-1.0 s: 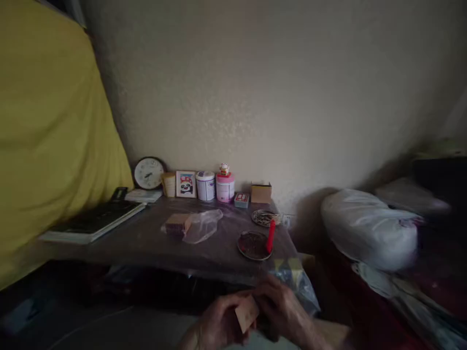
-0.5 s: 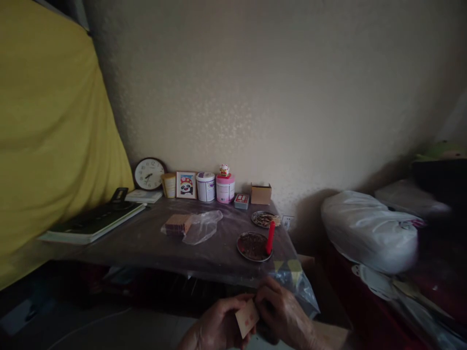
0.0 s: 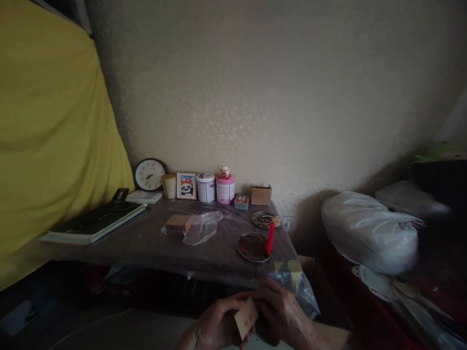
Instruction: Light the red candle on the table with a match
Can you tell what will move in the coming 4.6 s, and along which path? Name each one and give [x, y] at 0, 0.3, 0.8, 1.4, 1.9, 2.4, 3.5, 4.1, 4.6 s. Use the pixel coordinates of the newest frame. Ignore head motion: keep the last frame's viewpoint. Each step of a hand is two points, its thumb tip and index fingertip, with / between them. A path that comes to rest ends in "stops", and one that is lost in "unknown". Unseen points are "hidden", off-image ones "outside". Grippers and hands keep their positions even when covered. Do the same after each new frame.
tan cardboard matchbox: [246, 317] [247, 319] [245, 318] [245, 321] [243, 307] [240, 288] [236, 277] [237, 279] [238, 281]
wooden match: hidden hidden hidden hidden [258, 287] [262, 281] [250, 276] stops
left hand: [242, 302]/[257, 297] [243, 303]/[256, 299] [244, 303]/[256, 299] [246, 307]/[258, 302] [239, 295]/[252, 285] [234, 282]/[240, 266] [229, 275]/[234, 260] [230, 275]/[236, 263] [231, 273]/[239, 270]
right hand: [261, 299]/[254, 304] [261, 301]/[260, 309] [258, 304]/[257, 315] [257, 306]/[254, 315] [270, 294]/[258, 290] [260, 287]/[261, 289] [249, 295]/[251, 300] stops

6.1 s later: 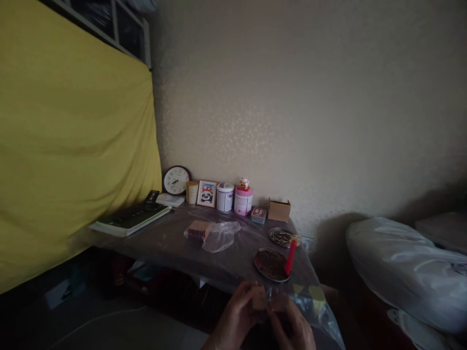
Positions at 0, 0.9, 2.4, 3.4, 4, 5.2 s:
tan cardboard matchbox: [258, 298] [262, 297] [262, 300] [264, 297] [260, 291] [255, 283]
wooden match: [270, 294] [270, 293] [270, 296] [269, 295] [267, 292] [261, 282]
left hand: [252, 290]/[256, 285] [262, 301]/[261, 287] [268, 302]/[265, 295] [257, 297]/[261, 293] [255, 292]/[260, 289] [253, 285]/[258, 283]
right hand: [271, 311]/[270, 316] [276, 309]/[274, 313] [277, 308]/[276, 309] [280, 302]/[276, 296] [275, 307]/[271, 294] [268, 295]/[264, 286]

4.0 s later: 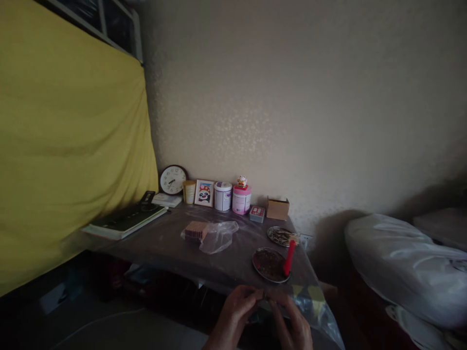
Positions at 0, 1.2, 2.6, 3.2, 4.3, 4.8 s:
tan cardboard matchbox: [258, 295] [253, 286] [253, 312] [255, 312] [257, 311] [250, 302]
wooden match: [265, 295] [259, 285] [264, 308] [279, 306] [279, 304] [289, 292]
left hand: [253, 296]/[258, 292] [251, 288]/[256, 286] [249, 312]/[257, 305] [251, 308]/[255, 303] [254, 307]/[258, 303] [246, 302]/[251, 297]
right hand: [273, 310]/[269, 297] [266, 298]/[263, 288] [278, 320]/[270, 311] [288, 324]/[280, 316] [289, 323]/[281, 311] [297, 299]/[292, 296]

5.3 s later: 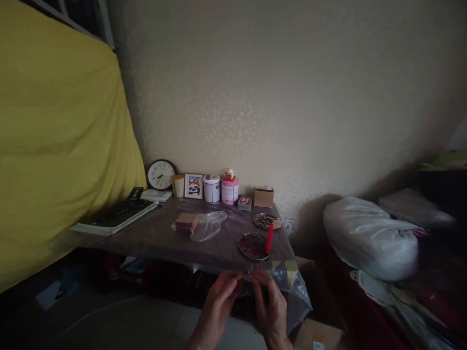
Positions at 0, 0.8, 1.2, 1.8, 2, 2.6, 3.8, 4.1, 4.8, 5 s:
tan cardboard matchbox: [239, 278] [227, 272] [215, 269] [212, 272] [213, 273] [218, 269] [227, 257] stops
wooden match: [248, 275] [259, 265] [264, 262] [265, 256] [266, 254] [273, 242] [283, 228] stops
left hand: [234, 279]/[241, 273] [220, 276]/[226, 269] [208, 271]/[213, 267] [204, 275]/[209, 270] [205, 274]/[210, 270] [210, 270]/[215, 265] [220, 258]/[224, 254] stops
right hand: [257, 282]/[252, 277] [268, 269]/[264, 268] [273, 265]/[269, 266] [273, 260]/[270, 261] [273, 258]/[271, 259] [281, 245]/[279, 246] [290, 229]/[291, 230] stops

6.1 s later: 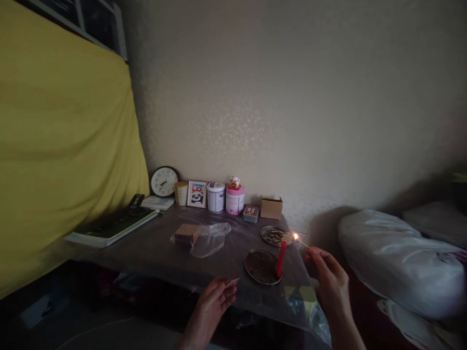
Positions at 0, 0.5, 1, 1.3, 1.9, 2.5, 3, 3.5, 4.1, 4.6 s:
right hand: [312, 253]/[313, 253] [313, 252]/[312, 255] [311, 252]/[309, 255] [310, 252]/[308, 255] [310, 252]/[308, 254] [310, 252]/[307, 254] [309, 251]/[308, 253] [308, 249]/[307, 250] [307, 246]/[305, 249] [304, 247]/[301, 250]

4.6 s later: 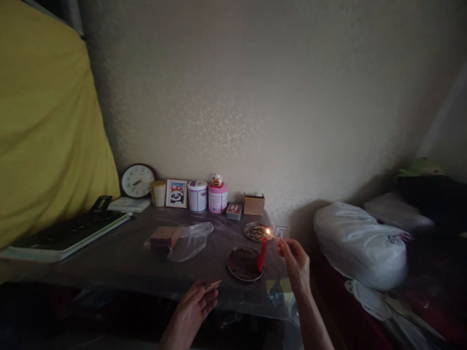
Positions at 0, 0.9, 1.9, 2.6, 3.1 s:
wooden match: [274, 236] [271, 239] [272, 239] [274, 237] [315, 237]
right hand: [281, 240]/[279, 244] [278, 242]/[277, 245] [280, 242]/[278, 244] [285, 239]/[282, 243] [320, 246]/[315, 250]

